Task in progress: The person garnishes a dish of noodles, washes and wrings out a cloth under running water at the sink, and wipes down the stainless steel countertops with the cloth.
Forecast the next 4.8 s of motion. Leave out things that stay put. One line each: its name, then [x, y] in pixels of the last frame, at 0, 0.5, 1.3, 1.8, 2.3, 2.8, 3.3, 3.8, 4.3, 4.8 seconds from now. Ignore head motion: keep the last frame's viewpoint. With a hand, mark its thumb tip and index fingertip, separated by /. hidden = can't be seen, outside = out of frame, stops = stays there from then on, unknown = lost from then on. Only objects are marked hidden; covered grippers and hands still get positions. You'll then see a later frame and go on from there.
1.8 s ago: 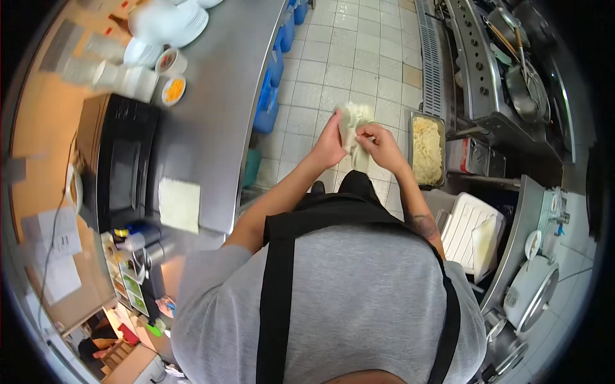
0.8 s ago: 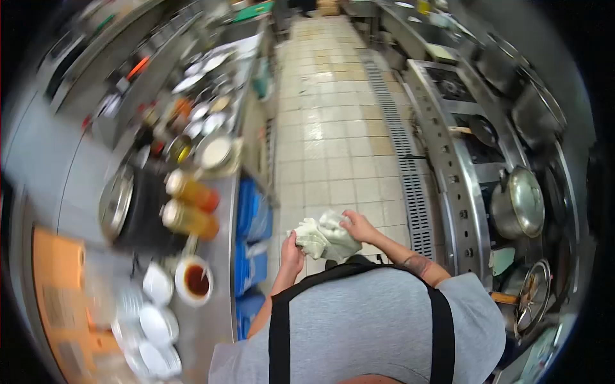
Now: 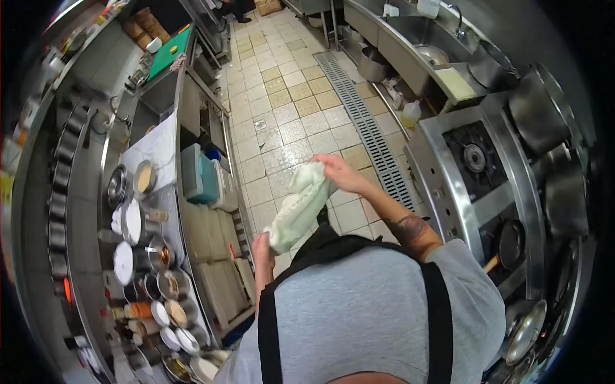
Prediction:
pale green cloth: [300, 204] [313, 48] outside outside outside outside outside stops
translucent plastic pitcher: [391, 12] [391, 12] [391, 12] [389, 13] [381, 20] stops
left hand: [268, 233]/[271, 230] [303, 39]/[303, 40] outside outside outside outside outside outside outside outside
right hand: [317, 168]/[311, 173] [365, 72]/[364, 68] outside [386, 12]/[394, 16] [379, 20]/[386, 24] outside outside outside outside outside

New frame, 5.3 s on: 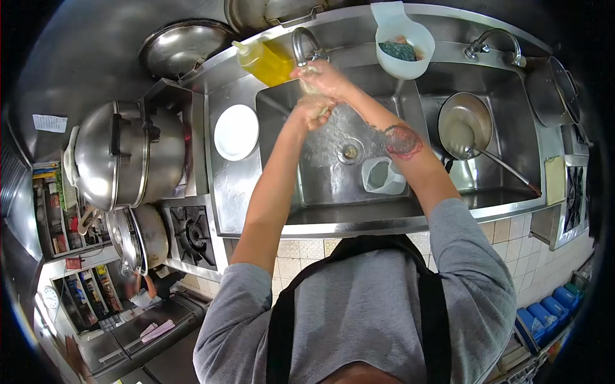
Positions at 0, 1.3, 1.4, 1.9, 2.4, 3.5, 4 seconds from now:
pale green cloth: [313, 91] [313, 95] [318, 98] [313, 95] [310, 91] [478, 202] [469, 343]
metal faucet handle: [317, 56] [317, 56] [317, 56] [317, 56] [317, 56] [320, 60] [333, 65]
left hand: [339, 103]/[334, 101] [332, 104]/[332, 101] [337, 111]/[336, 105] [333, 104]/[331, 98] [329, 111]/[329, 106] [321, 64]/[311, 56] [363, 92]/[349, 90]
right hand: [299, 74]/[292, 72] [294, 78]/[288, 84] [294, 74]/[292, 83] [292, 78]/[292, 85] [292, 78]/[289, 85] [497, 197]/[492, 192] [477, 349]/[478, 344]

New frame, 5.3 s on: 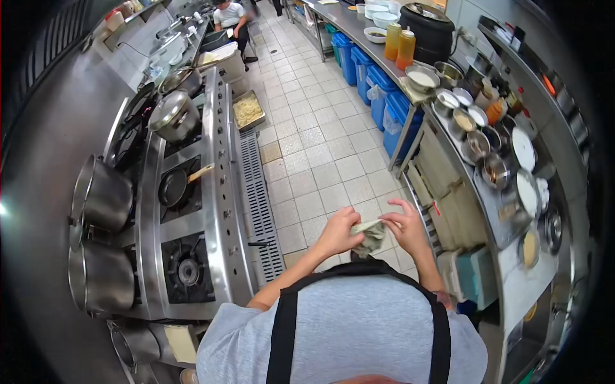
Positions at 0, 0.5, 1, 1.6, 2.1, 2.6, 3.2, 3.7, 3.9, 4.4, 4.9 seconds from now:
pale green cloth: [368, 236] [325, 90] [329, 37] [353, 27] [342, 20] [347, 25] [354, 16] [351, 28] [357, 29] [358, 14] [361, 12]
paper cup of rubber bands: [361, 11] [361, 11] [361, 11] [361, 11] [361, 11] [361, 11] [361, 11] [361, 11] [361, 11] [360, 5] [344, 2]
left hand: [359, 231]/[355, 224] [315, 90]/[310, 85] [325, 34]/[328, 23] [283, 69]/[282, 70] [270, 50]/[271, 51] [287, 46]/[288, 48] [289, 44]/[290, 46] [324, 8]/[327, 7] [341, 4]/outside [354, 3]/outside [340, 0]/outside
right hand: [389, 219]/[387, 213] [325, 77]/[324, 76] [335, 37]/[329, 39] [347, 27]/[358, 23] [340, 17]/[348, 16] [350, 25]/[352, 26] [351, 15]/[360, 14] [345, 29]/[352, 28] [353, 30]/[359, 30] [353, 14]/[361, 11] [359, 12]/[360, 10]

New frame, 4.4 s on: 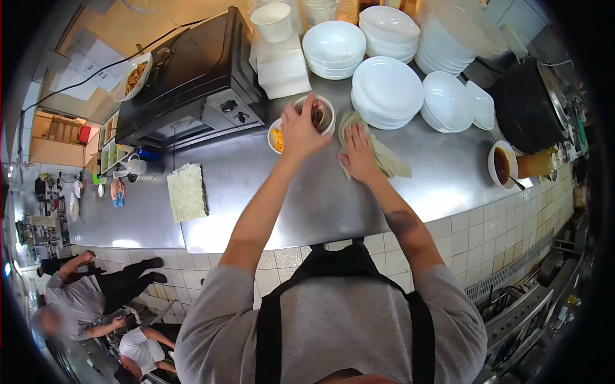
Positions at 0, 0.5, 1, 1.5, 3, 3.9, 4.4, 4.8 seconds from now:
pale green cloth: [368, 146] [342, 128] [463, 187] [428, 152] [282, 127] [466, 183] [422, 201] [281, 255]
paper cup of rubber bands: [315, 115] [290, 164] [329, 99] [331, 94] [326, 100] stops
small white dish of orange food: [280, 137] [280, 137] [280, 137] [280, 137] [233, 222] [301, 132] stops
left hand: [326, 134]/[312, 95] [302, 182]/[281, 142] [344, 117]/[322, 80] [350, 117]/[327, 78] [247, 235]/[222, 204] [305, 182]/[282, 165] [243, 273]/[228, 268] [258, 315]/[248, 310]
right hand: [341, 156]/[348, 129] [334, 132]/[324, 125] [452, 187]/[462, 174] [414, 133]/[419, 119] [271, 132]/[272, 116] [464, 183]/[470, 175] [425, 206]/[425, 200] [283, 247]/[283, 246]

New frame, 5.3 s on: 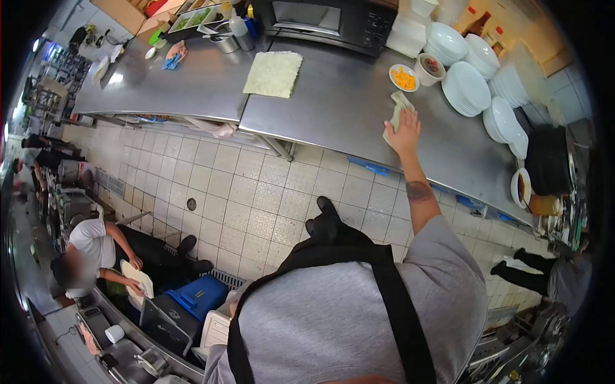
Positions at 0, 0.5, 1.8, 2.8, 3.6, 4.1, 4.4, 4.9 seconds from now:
pale green cloth: [399, 115] [317, 140] [148, 107] [159, 56] [116, 90] [157, 31] [139, 32] [178, 12]
left hand: [249, 294]/[246, 296] [255, 226]/[249, 223] [145, 194]/[145, 193] [127, 182]/[129, 183] [94, 123]/[92, 120] [102, 88]/[100, 84] stops
right hand: [387, 123]/[403, 108] [331, 154]/[322, 140] [150, 109]/[149, 105] [157, 54]/[161, 46] [116, 92]/[117, 85] [157, 26]/[162, 23] [139, 27]/[141, 27] [177, 9]/[180, 8]

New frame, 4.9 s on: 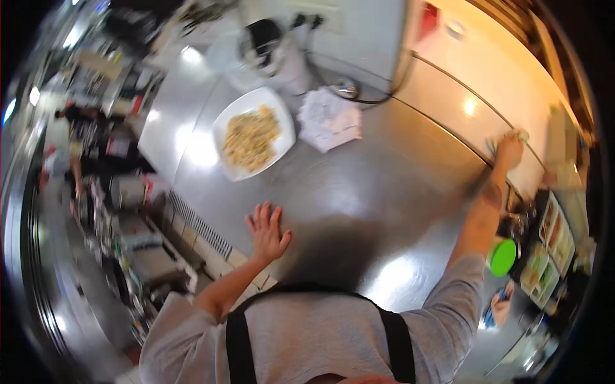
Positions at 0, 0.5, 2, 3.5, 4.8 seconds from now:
pale green cloth: [508, 144] [281, 236] [255, 129] [185, 57] [177, 183]
white plate of fried rice: [253, 134] [253, 134] [128, 213] [122, 134] [211, 79]
left hand: [288, 231]/[277, 208] [241, 198]/[237, 189] [135, 239]/[137, 230] [115, 156]/[118, 149] [189, 93]/[199, 92]
right hand: [509, 133]/[512, 135] [289, 246]/[288, 239] [249, 130]/[260, 116] [184, 62]/[186, 58] [177, 198]/[177, 188]

